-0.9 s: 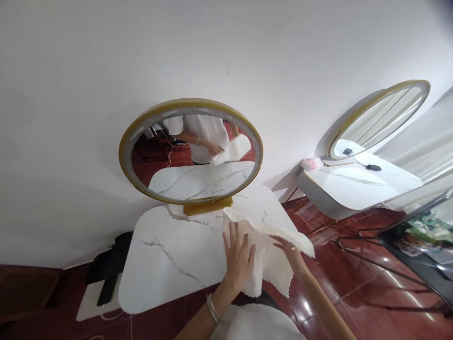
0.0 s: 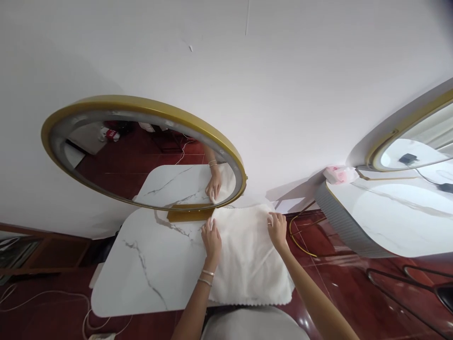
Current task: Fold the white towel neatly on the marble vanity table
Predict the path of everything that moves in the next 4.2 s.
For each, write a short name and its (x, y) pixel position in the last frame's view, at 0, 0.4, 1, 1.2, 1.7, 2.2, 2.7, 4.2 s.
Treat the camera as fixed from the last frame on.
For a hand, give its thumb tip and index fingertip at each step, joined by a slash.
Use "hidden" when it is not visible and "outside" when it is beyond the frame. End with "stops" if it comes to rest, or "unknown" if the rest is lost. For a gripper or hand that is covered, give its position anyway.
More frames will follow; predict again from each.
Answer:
white towel: (246, 253) (246, 245) (247, 246) (248, 243) (253, 221) (251, 250) (246, 226) (164, 265)
left hand: (215, 229)/(217, 221) (235, 220)/(227, 208) (242, 229)/(237, 214) (242, 226)/(246, 215) (248, 218)/(244, 206) (248, 270)/(242, 249) (243, 238)/(237, 222) (157, 252)/(152, 237)
right hand: (270, 220)/(268, 215) (244, 216)/(245, 204) (251, 235)/(250, 221) (253, 233)/(251, 219) (262, 210)/(264, 204) (262, 259)/(266, 241) (255, 227)/(258, 214) (170, 250)/(174, 234)

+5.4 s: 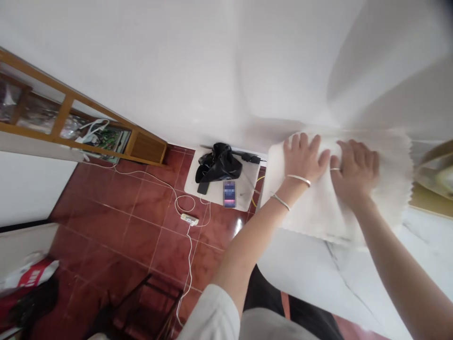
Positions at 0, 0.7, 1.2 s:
white towel: (336, 187) (331, 203) (328, 187)
left hand: (328, 152)/(319, 136) (322, 200)/(323, 177) (325, 171)/(324, 150)
right hand: (334, 158)/(342, 143) (330, 194)/(344, 172) (329, 163)/(342, 145)

